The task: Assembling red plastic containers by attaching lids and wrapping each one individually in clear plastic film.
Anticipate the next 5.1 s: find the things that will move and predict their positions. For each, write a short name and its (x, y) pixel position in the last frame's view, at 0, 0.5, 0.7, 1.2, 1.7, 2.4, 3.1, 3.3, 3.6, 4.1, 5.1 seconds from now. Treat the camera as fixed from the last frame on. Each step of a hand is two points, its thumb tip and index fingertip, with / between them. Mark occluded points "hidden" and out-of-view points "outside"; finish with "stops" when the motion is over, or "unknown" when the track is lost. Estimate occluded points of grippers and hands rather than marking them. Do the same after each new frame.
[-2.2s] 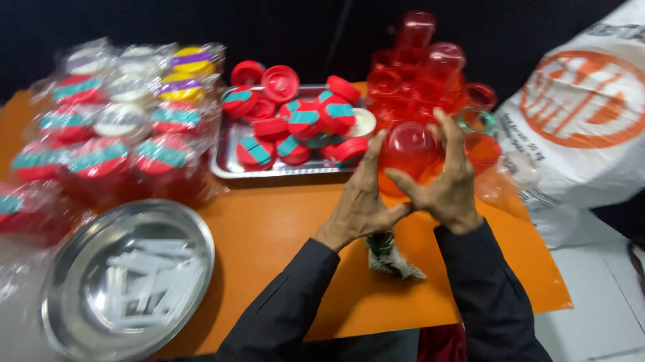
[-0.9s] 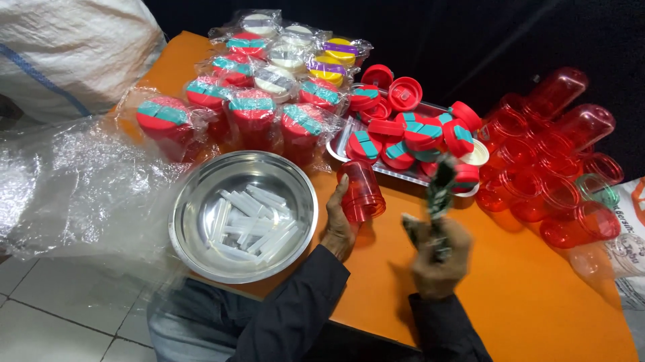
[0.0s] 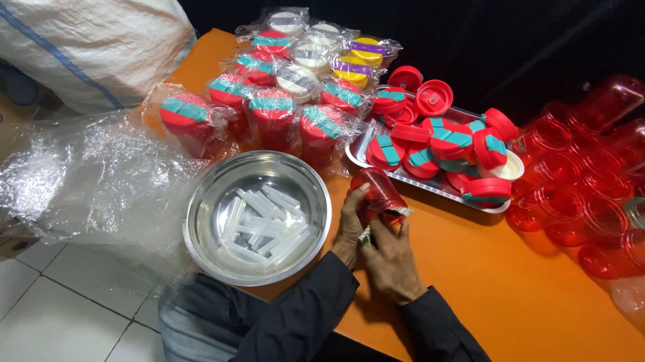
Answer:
translucent red plastic container: (379, 197) (382, 205) (385, 213) (387, 216) (384, 214) (384, 214) (386, 212) (380, 208) (384, 214) stops
green and white patterned cloth: (383, 219) (375, 234) hidden hidden hidden (377, 241) (379, 222) (375, 227) (383, 223) (380, 228) (376, 240)
left hand: (373, 185)/(371, 188) (374, 188)/(373, 187) (385, 190)/(382, 190) (388, 193)/(379, 193) (382, 191)/(379, 195) (369, 189)/(374, 196) (378, 190)/(380, 198) (374, 184)/(372, 197) (384, 192)/(380, 198) (378, 195)/(377, 196) (378, 191)/(376, 194)
right hand: (358, 246)/(359, 238) (365, 247)/(360, 236) (360, 249)/(358, 226) (350, 257)/(358, 233) (345, 249)/(361, 216) (353, 259)/(360, 214) (345, 246)/(364, 211) (358, 265)/(364, 212) (347, 261)/(356, 212) (351, 250)/(359, 213) (384, 240)/(358, 214)

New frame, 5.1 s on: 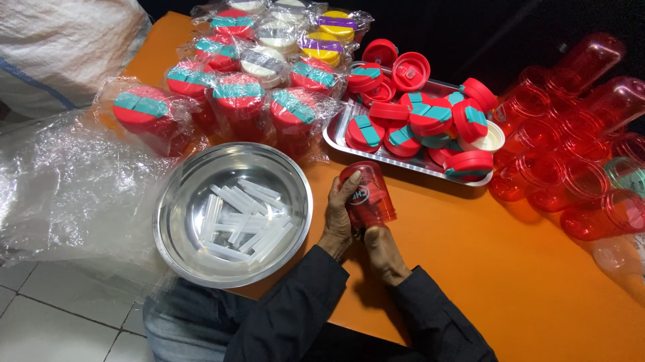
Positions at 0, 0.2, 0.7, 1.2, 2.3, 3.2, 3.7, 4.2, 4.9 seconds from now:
translucent red plastic container: (368, 194) (375, 199) (370, 193) (384, 188) (391, 182) (381, 196) (390, 201) (393, 200) (379, 190)
green and white patterned cloth: (361, 224) (369, 228) (390, 238) (357, 178) (357, 191) (409, 178) (426, 174) (428, 175) (409, 169)
left hand: (359, 174)/(358, 176) (371, 176)/(375, 181) (360, 167)/(365, 168) (358, 185)/(366, 185) (379, 179)/(393, 173) (380, 172)/(381, 165) (390, 182)/(392, 172) (396, 188)/(401, 177) (380, 170)/(383, 165)
right hand: (371, 223)/(343, 198) (335, 230)/(347, 195) (411, 228)/(405, 219) (374, 216)/(362, 195) (366, 202)/(366, 180) (413, 185)/(404, 173) (432, 187)/(428, 167) (432, 177)/(440, 169) (408, 188)/(410, 163)

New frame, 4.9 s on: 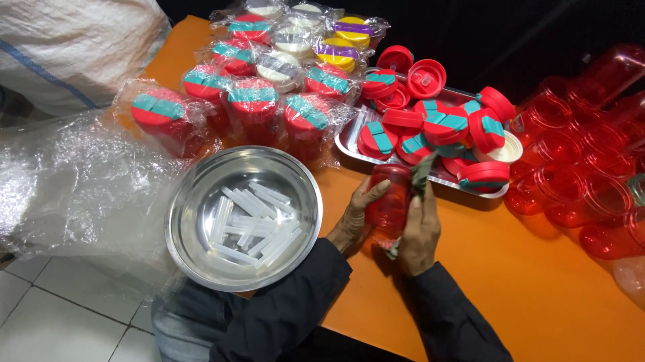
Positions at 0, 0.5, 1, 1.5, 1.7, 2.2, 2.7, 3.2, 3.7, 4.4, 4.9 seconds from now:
translucent red plastic container: (389, 201) (402, 213) (392, 211) (410, 223) (406, 215) (394, 200) (385, 192) (406, 212) (395, 194) (389, 194) (378, 178)
green and white patterned cloth: (420, 181) (435, 176) (410, 181) (451, 180) (436, 184) (421, 161) (418, 180) (428, 181) (426, 179) (410, 210) (400, 237)
left hand: (390, 181)/(393, 175) (413, 205)/(415, 191) (394, 189)/(400, 191) (417, 218)/(418, 196) (402, 196)/(414, 186) (385, 176)/(394, 177) (374, 171)/(381, 172) (394, 189)/(405, 193) (391, 174)/(407, 183) (378, 170)/(391, 177) (360, 167)/(370, 158)
right hand: (419, 200)/(421, 174) (434, 190)/(425, 173) (411, 199)/(413, 180) (468, 186)/(465, 183) (450, 185)/(442, 191) (413, 195)/(421, 168) (404, 200)/(405, 177) (456, 179)/(420, 167) (397, 205)/(424, 180) (418, 198)/(397, 181) (396, 224)/(408, 225)

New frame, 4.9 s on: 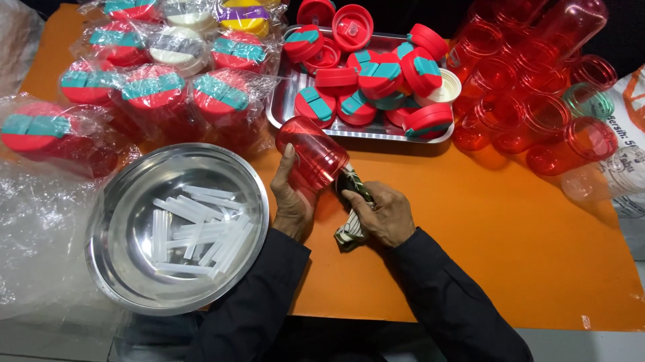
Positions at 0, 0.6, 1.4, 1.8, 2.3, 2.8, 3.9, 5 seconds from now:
translucent red plastic container: (312, 153) (376, 175) (475, 171) (469, 169) (464, 167) stops
green and white patterned cloth: (352, 206) (374, 227) stops
red lid with teal flaps: (422, 71) (422, 71) (422, 71) (422, 71) (422, 71) (422, 71) (425, 51) (330, 163)
left hand: (288, 145)/(300, 133) (342, 163)/(360, 156) (375, 210)/(361, 169) (375, 209)/(358, 168) (366, 195)/(351, 167) (352, 180)/(333, 163) (362, 161)/(350, 137) (297, 147)/(325, 153)
right hand: (346, 194)/(359, 192) (355, 194)/(412, 145) (450, 175)/(526, 142) (444, 178)/(516, 142) (424, 241)/(433, 196) (362, 180)/(369, 159) (424, 76)/(434, 58) (346, 151)/(338, 174)

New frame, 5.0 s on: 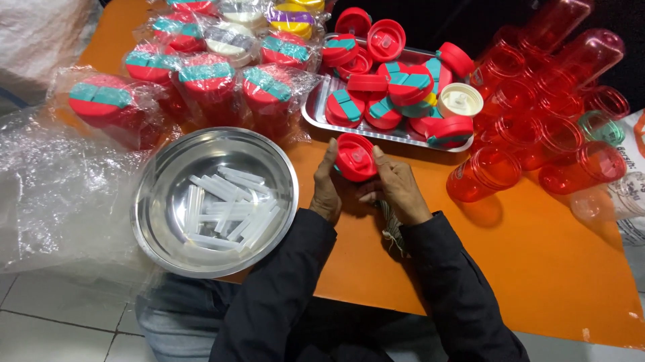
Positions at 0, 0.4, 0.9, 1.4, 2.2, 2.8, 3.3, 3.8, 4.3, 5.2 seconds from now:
green and white patterned cloth: (391, 226) (391, 206) (369, 190) (364, 161) (361, 152) (361, 163) (352, 159) (362, 146) (363, 151) (367, 160)
red lid with teal flaps: (356, 158) (344, 156) (353, 164) (348, 162) (349, 161) (354, 165) (341, 156) (349, 165) (352, 162) (355, 164)
left hand: (328, 139)/(352, 149) (316, 138)/(342, 145) (334, 143)/(357, 144) (328, 136)/(350, 143) (326, 140)/(349, 141) (346, 140)/(359, 152) (313, 138)/(331, 142) (340, 138)/(361, 137) (338, 138)/(358, 146) (348, 138)/(367, 148)
right hand: (373, 147)/(362, 170) (390, 231)/(403, 196) (380, 194)/(383, 184) (358, 177)/(364, 165) (360, 181)/(364, 165) (354, 161)/(362, 151) (364, 168)/(356, 159) (348, 168)/(353, 157) (354, 174)/(357, 153) (364, 159)/(368, 158)

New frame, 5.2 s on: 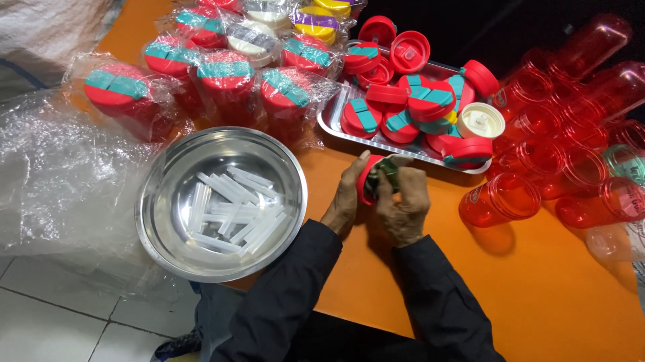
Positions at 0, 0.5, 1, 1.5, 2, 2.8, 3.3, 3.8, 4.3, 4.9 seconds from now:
green and white patterned cloth: (383, 175) (386, 167) (360, 168) (371, 162) (376, 178) (367, 170) (376, 166) (402, 161) (395, 158) (384, 170)
red lid with teal flaps: (371, 179) (363, 175) (351, 177) (351, 164) (370, 175) (361, 169) stops
left hand: (367, 151)/(384, 163) (354, 148)/(374, 154) (355, 150)/(368, 138) (326, 147)/(347, 145) (364, 155)/(379, 167) (350, 155)/(365, 155) (345, 142)/(366, 149) (358, 148)/(370, 149) (357, 152)/(365, 150) (359, 155)/(363, 151)
right hand: (379, 174)/(383, 173) (393, 184)/(385, 173) (349, 209)/(364, 187) (358, 199)/(360, 188) (380, 170)/(382, 159) (376, 180)/(373, 165) (388, 178)/(378, 159) (408, 168)/(408, 154) (399, 170)/(401, 153) (383, 184)/(386, 164)

